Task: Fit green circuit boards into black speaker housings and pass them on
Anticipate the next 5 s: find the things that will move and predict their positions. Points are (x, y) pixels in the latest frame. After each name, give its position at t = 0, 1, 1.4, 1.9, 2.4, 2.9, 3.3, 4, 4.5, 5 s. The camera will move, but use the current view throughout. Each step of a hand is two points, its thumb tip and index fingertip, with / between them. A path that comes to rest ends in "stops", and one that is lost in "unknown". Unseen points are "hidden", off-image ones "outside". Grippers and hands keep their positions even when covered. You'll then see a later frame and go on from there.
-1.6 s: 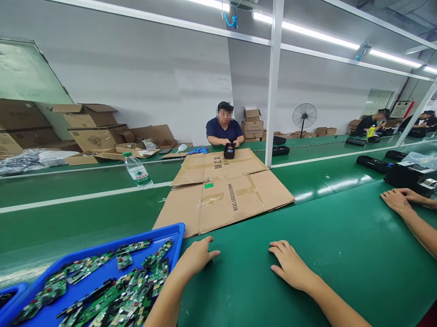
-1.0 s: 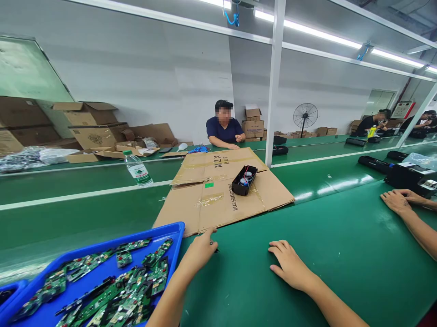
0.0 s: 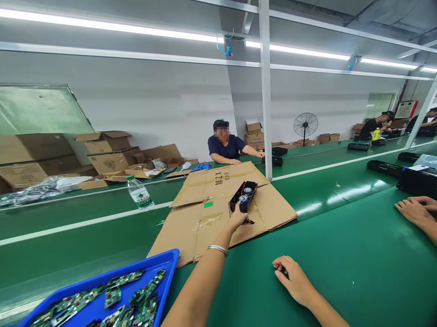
black speaker housing: (244, 196) (259, 278) (263, 312) (263, 312) (263, 312) (263, 312) (263, 312) (263, 312) (263, 312) (257, 310)
green circuit board: (249, 222) outside (199, 318) (193, 292) (200, 281) (212, 271) (219, 277) (225, 279) (218, 286) outside
left hand: (251, 213)/(250, 212) outside/(236, 320) (204, 317)/(215, 298) (200, 291)/(199, 269) (204, 280)/(198, 280) (209, 280)/(217, 264) (216, 287)/(225, 268) (218, 293)/(227, 277) (215, 310)/(218, 276) outside
right hand: (279, 271)/(274, 270) (283, 282)/(276, 280) outside/(245, 326) (218, 278)/(219, 280) (215, 285)/(217, 298) (226, 276)/(229, 296) (228, 280)/(229, 297) (232, 280)/(231, 294) (226, 286)/(222, 301) (285, 297)/(276, 300)

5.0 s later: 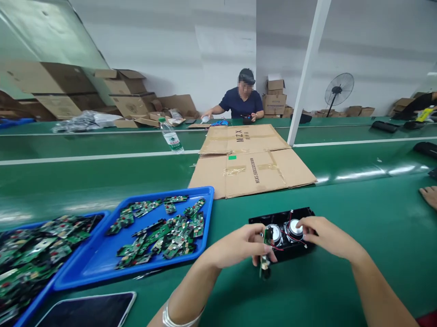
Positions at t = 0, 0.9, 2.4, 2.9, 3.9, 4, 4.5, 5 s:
green circuit board: (265, 252) (273, 226) (275, 228) (275, 226) (274, 224) (275, 224) (275, 226) (278, 229)
left hand: (274, 250)/(278, 244) (277, 232)/(276, 223) (278, 231)/(285, 229) (278, 228)/(284, 224) (277, 229)/(280, 228) (279, 230)/(282, 229) (279, 230)/(284, 226) (279, 230)/(285, 225)
right hand: (306, 231)/(298, 231) (284, 230)/(280, 230) (281, 232)/(282, 238) (280, 233)/(281, 233) (282, 234)/(280, 238) (283, 232)/(280, 237) (282, 233)/(281, 239) (281, 232)/(281, 231)

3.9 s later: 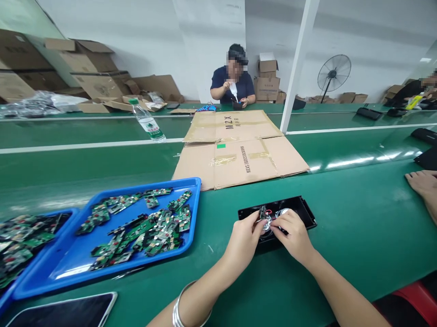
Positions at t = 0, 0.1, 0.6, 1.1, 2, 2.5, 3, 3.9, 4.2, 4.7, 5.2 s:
black speaker housing: (277, 221) (277, 221) (277, 221) (277, 221) (277, 221) (277, 221) (277, 221) (277, 221) (275, 223) (285, 223) (357, 205)
green circuit board: (264, 216) (265, 216) (265, 218) (268, 220) (273, 223) (274, 225) (276, 225) (274, 222) (271, 219) (283, 232) (349, 204)
black speaker housing: (237, 105) (237, 105) (237, 105) (237, 105) (237, 105) (237, 105) (237, 105) (237, 105) (237, 105) (237, 105) (251, 149)
left hand: (267, 221)/(270, 219) (269, 222)/(272, 220) (269, 222)/(274, 218) (269, 222)/(276, 216) (270, 225)/(271, 222) (270, 228)/(274, 222) (272, 228)/(276, 226) (269, 225)/(276, 221) (262, 218)/(269, 205) (251, 198)/(254, 191) (258, 167)/(253, 158)
right hand: (273, 225)/(270, 229) (273, 224)/(271, 228) (272, 224)/(271, 230) (271, 224)/(271, 222) (270, 232)/(268, 214) (281, 225)/(275, 222) (282, 222)/(277, 221) (282, 224)/(276, 223) (280, 230)/(278, 214) (291, 236)/(285, 209) (358, 210)/(363, 202)

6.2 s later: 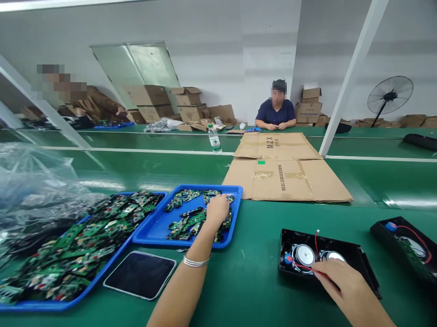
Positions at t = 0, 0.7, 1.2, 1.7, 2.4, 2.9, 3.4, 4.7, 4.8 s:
green circuit board: (228, 199) (256, 201) (282, 239) (286, 231) (291, 242) (292, 258) (293, 274) (279, 231) (280, 234)
left hand: (233, 203)/(235, 199) (250, 205)/(251, 199) (280, 240)/(285, 237) (278, 245)/(286, 250) (282, 249)/(288, 256) (289, 261)/(290, 257) (288, 266)/(286, 257) (279, 220)/(275, 220) (282, 224)/(276, 222)
right hand: (320, 275)/(313, 276) (295, 230)/(293, 232) (288, 243)/(287, 246) (299, 247)/(295, 245) (297, 250)/(299, 260) (299, 258)/(299, 267) (295, 263)/(298, 268) (322, 251)/(325, 263) (312, 238)/(313, 247)

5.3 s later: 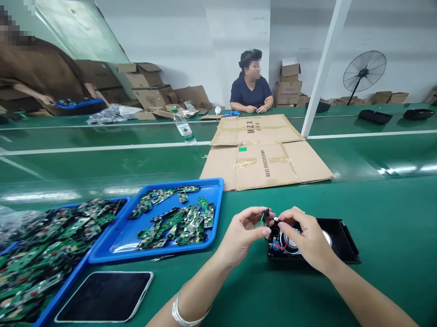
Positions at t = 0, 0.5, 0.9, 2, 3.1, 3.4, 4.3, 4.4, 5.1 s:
green circuit board: (266, 221) (267, 231) (269, 232) (301, 231) (302, 231) (301, 232) (292, 221) (295, 223) (299, 226)
left hand: (272, 232)/(268, 213) (272, 227)/(272, 218) (276, 239)/(272, 217) (310, 241)/(304, 230) (303, 232)/(309, 228) (303, 230)/(308, 228) (296, 225)/(292, 222) (298, 227)/(294, 223) (301, 231)/(300, 226)
right hand: (280, 223)/(278, 227) (281, 230)/(274, 230) (282, 235)/(274, 236) (317, 234)/(307, 235) (306, 237)/(303, 234) (305, 238)/(303, 237) (310, 235)/(308, 228) (309, 238)/(302, 237) (309, 235)/(305, 240)

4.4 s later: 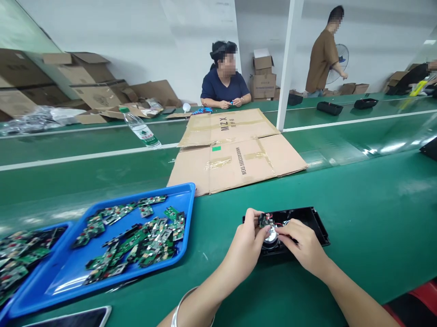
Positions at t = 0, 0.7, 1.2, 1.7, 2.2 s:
green circuit board: (266, 221) (270, 224) (274, 228) stops
left hand: (268, 225)/(265, 221) (272, 229)/(271, 224) (271, 230)/(276, 226) (272, 227)/(276, 224) (264, 221)/(254, 226)
right hand: (281, 234)/(275, 233) (281, 230)/(279, 236) (279, 232)/(276, 220) (278, 232)/(277, 224) (294, 223)/(291, 213)

